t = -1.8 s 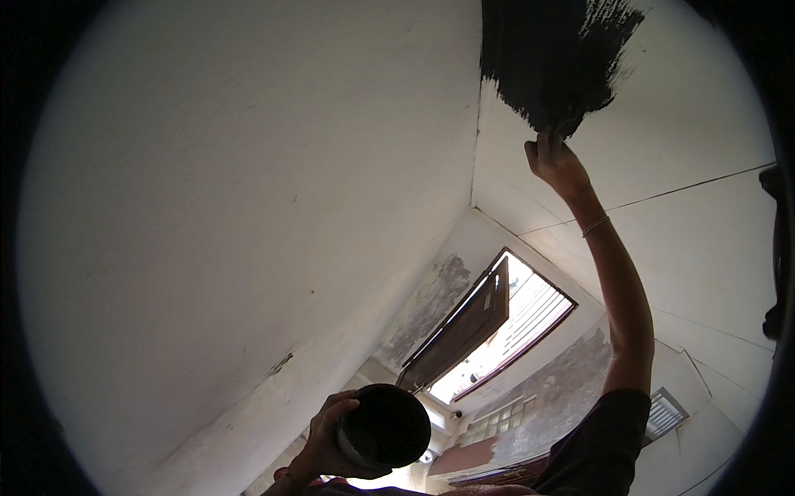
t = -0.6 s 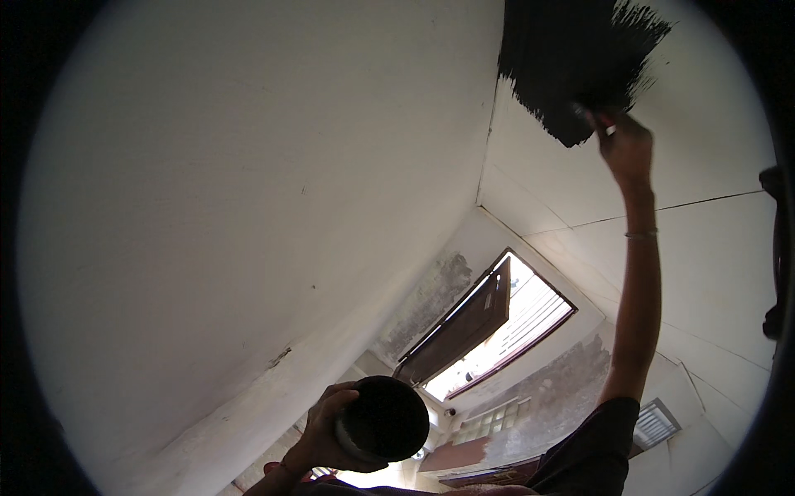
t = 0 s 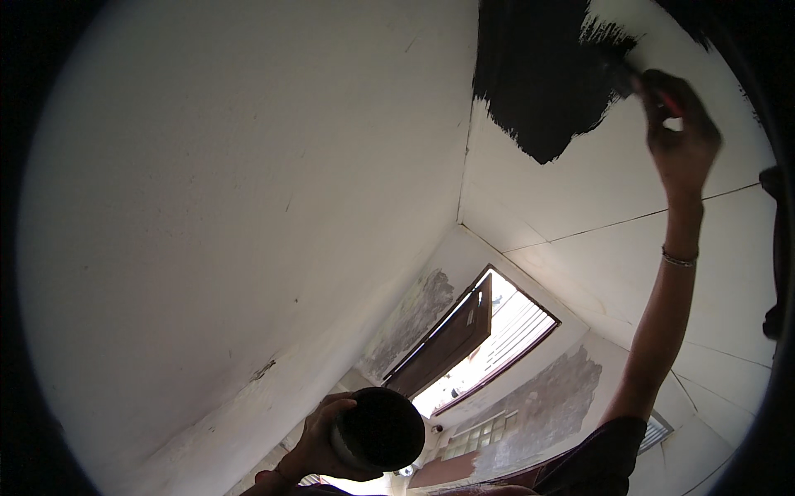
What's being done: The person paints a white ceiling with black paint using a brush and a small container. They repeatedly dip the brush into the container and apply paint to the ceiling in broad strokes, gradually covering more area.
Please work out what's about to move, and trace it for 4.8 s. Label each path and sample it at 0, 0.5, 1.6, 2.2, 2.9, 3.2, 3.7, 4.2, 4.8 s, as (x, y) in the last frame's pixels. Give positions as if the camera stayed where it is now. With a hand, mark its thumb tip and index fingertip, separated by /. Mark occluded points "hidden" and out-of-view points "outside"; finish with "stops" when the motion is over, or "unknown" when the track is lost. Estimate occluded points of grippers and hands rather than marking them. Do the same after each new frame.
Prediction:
paintbrush with red-tipped handle: (635, 78) (588, 105) (619, 65) (608, 56) (543, 127) outside (586, 77) (576, 83) (570, 75)
left hand: (376, 473)/(354, 402) (373, 476)/(353, 406) (377, 478)/(354, 410) (372, 474)/(350, 406) (368, 474)/(344, 406) (368, 471)/(344, 402) (370, 463)/(343, 395) (370, 469)/(344, 390) (363, 451)/(349, 404)
right hand: (638, 91)/(645, 81) (573, 122)/(574, 119) (588, 96)/(587, 85) (588, 81)/(583, 72) (514, 151)/(518, 141) outside (560, 88)/(558, 93) (537, 93)/(544, 89) (530, 96)/(539, 100)

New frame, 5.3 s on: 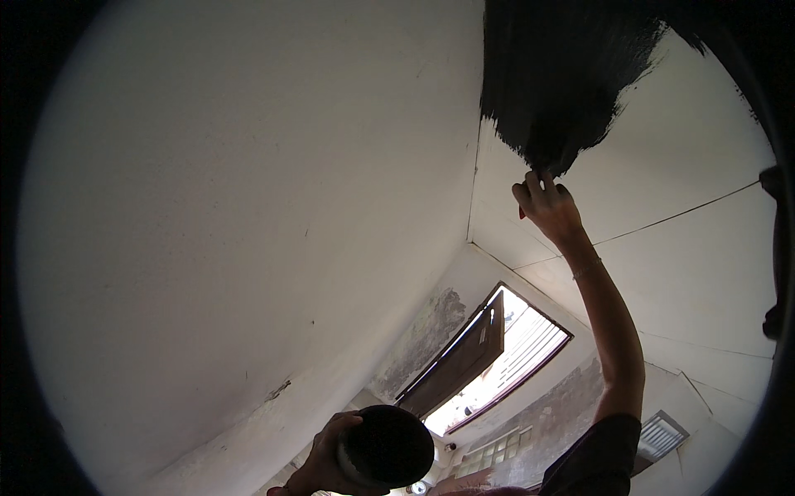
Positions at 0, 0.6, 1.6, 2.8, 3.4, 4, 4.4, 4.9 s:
paintbrush with red-tipped handle: (543, 164) (564, 63) (517, 85) (517, 134) (501, 152) (496, 167) (469, 374) (451, 454)
small round paint container: (386, 448) (388, 446) (374, 445) (364, 448) (358, 452) (360, 444) (375, 439) (405, 451)
left hand: (382, 488)/(358, 421) (382, 484)/(360, 419) (371, 483)/(346, 419) (361, 478)/(333, 423) (336, 458)/(323, 415) (358, 483)/(324, 415) (376, 476)/(353, 416) (400, 484)/(389, 427)
right hand: (527, 184)/(531, 181) (549, 94)/(541, 84) (502, 80)/(515, 85) (506, 124)/(517, 127) (494, 147)/(501, 155) (494, 181)/(499, 186) (497, 377)/(502, 380) (449, 453)/(458, 455)

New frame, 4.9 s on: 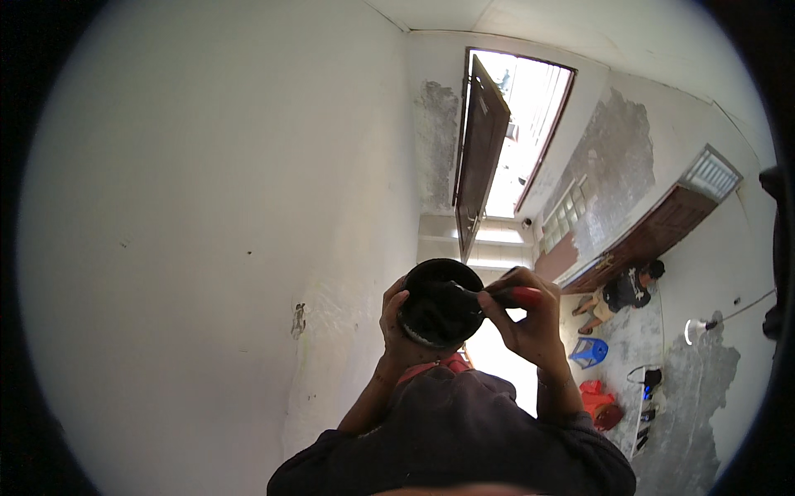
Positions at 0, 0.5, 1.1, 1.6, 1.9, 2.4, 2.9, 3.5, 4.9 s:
paintbrush with red-tipped handle: (482, 295) (494, 271) (503, 250) (472, 222) (486, 243) hidden hidden (510, 233) (497, 291)
small round paint container: (441, 304) (461, 292) (461, 273) (438, 259) (440, 273) hidden hidden (470, 265) (488, 299)
left hand: (461, 338)/(403, 292) (479, 343)/(420, 271) (442, 315)/(414, 240) (426, 303)/(404, 240) (425, 310)/(403, 252) unknown
right hand: (478, 296)/(491, 293) (594, 302)/(592, 256) (460, 340)/(514, 249) (528, 334)/(604, 264) (581, 305)/(575, 244) (465, 362)/(474, 285) (481, 374)/(548, 292) (447, 341)/(532, 267) (498, 300)/(502, 280)

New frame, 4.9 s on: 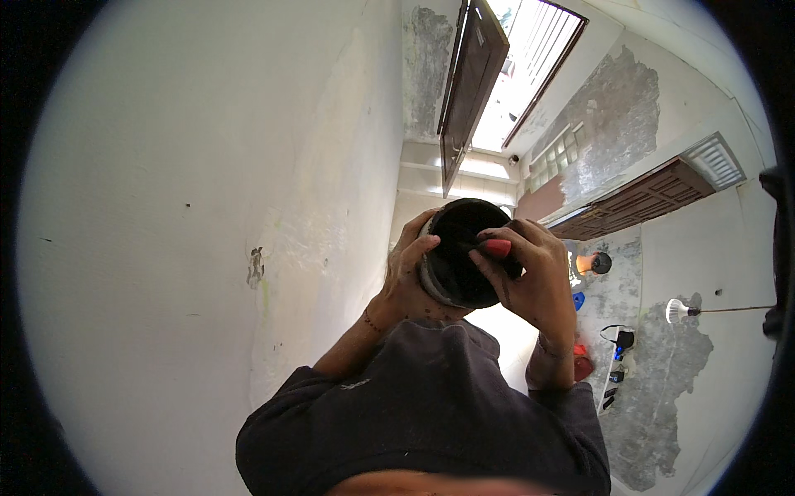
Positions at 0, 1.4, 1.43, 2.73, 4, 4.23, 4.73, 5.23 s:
paintbrush with red-tipped handle: (478, 246) (531, 274) (531, 274) (527, 265) (537, 240) (535, 241) (500, 262) (511, 248)
small round paint container: (467, 253) (480, 249) (481, 250) (478, 247) (467, 239) (468, 238) (469, 238) (464, 233)
left hand: (476, 310)/(438, 235) (486, 299)/(452, 228) (487, 299)/(455, 228) (483, 304)/(458, 224) (474, 294)/(438, 215) (477, 291)/(439, 214) (479, 293)/(444, 213) (474, 285)/(419, 190)
right hand: (478, 257)/(486, 233) (538, 297)/(555, 283) (538, 296)/(556, 283) (528, 292)/(525, 278) (564, 251)/(565, 239) (567, 246)/(563, 238) (534, 255)/(525, 247) (559, 240)/(544, 234)

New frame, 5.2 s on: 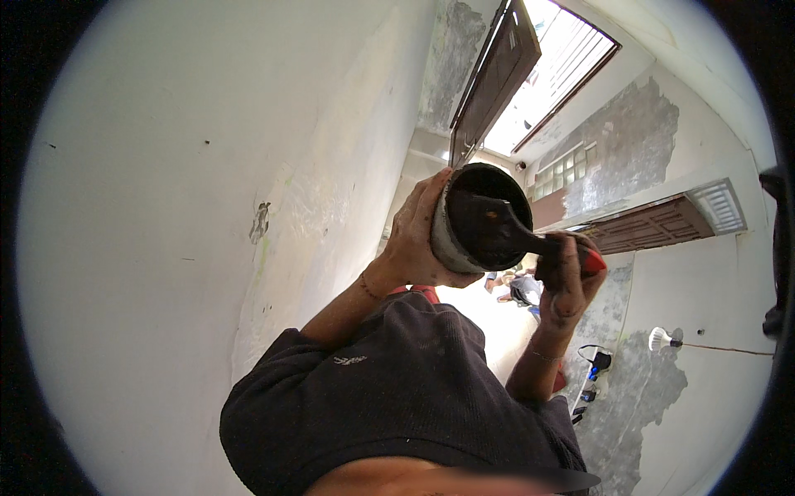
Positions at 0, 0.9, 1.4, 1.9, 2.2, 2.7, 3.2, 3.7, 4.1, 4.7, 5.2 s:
paintbrush with red-tipped handle: (524, 239) (545, 172) (559, 74) outside hidden hidden hidden hidden hidden hidden hidden
small round paint container: (481, 218) (439, 192) (392, 194) (378, 224) (382, 226) (367, 221) (374, 223) (380, 224) stops
left hand: (480, 272)/(446, 168) (449, 247)/(397, 152) (414, 248)/(341, 165) (401, 273)/(327, 197) (402, 270)/(331, 201) (395, 265)/(320, 202) (399, 268)/(324, 202) (407, 264)/(325, 200) (408, 270)/(335, 197) (408, 275)/(327, 203) (406, 273)/(324, 202)
right hand: (571, 239)/(557, 231) (586, 198)/(573, 191) (611, 133)/(593, 113) outside unknown

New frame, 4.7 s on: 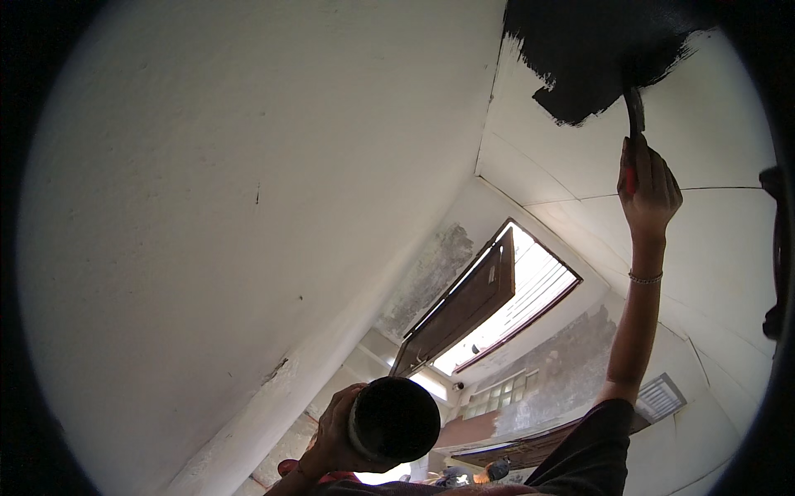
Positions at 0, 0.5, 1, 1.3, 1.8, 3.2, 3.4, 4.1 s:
paintbrush with red-tipped handle: (636, 122) (656, 110) (548, 112) (535, 118) (539, 111) (518, 114) (522, 100) (521, 113)
small round paint container: (394, 422) (393, 420) (377, 416) (375, 412) (380, 416) (376, 420) (368, 414) (375, 412)
left hand: (397, 457)/(359, 388) (396, 456)/(358, 387) (383, 453)/(341, 390) (379, 452)/(338, 393) (385, 454)/(345, 391) (375, 452)/(339, 391) (367, 446)/(328, 385) (373, 446)/(337, 385)
right hand: (624, 146)/(633, 129) (637, 133)/(646, 117) (539, 120)/(540, 116) (532, 131)/(537, 130) (537, 123)/(540, 118) (511, 121)/(513, 108) (514, 107)/(515, 93) (518, 127)/(523, 120)

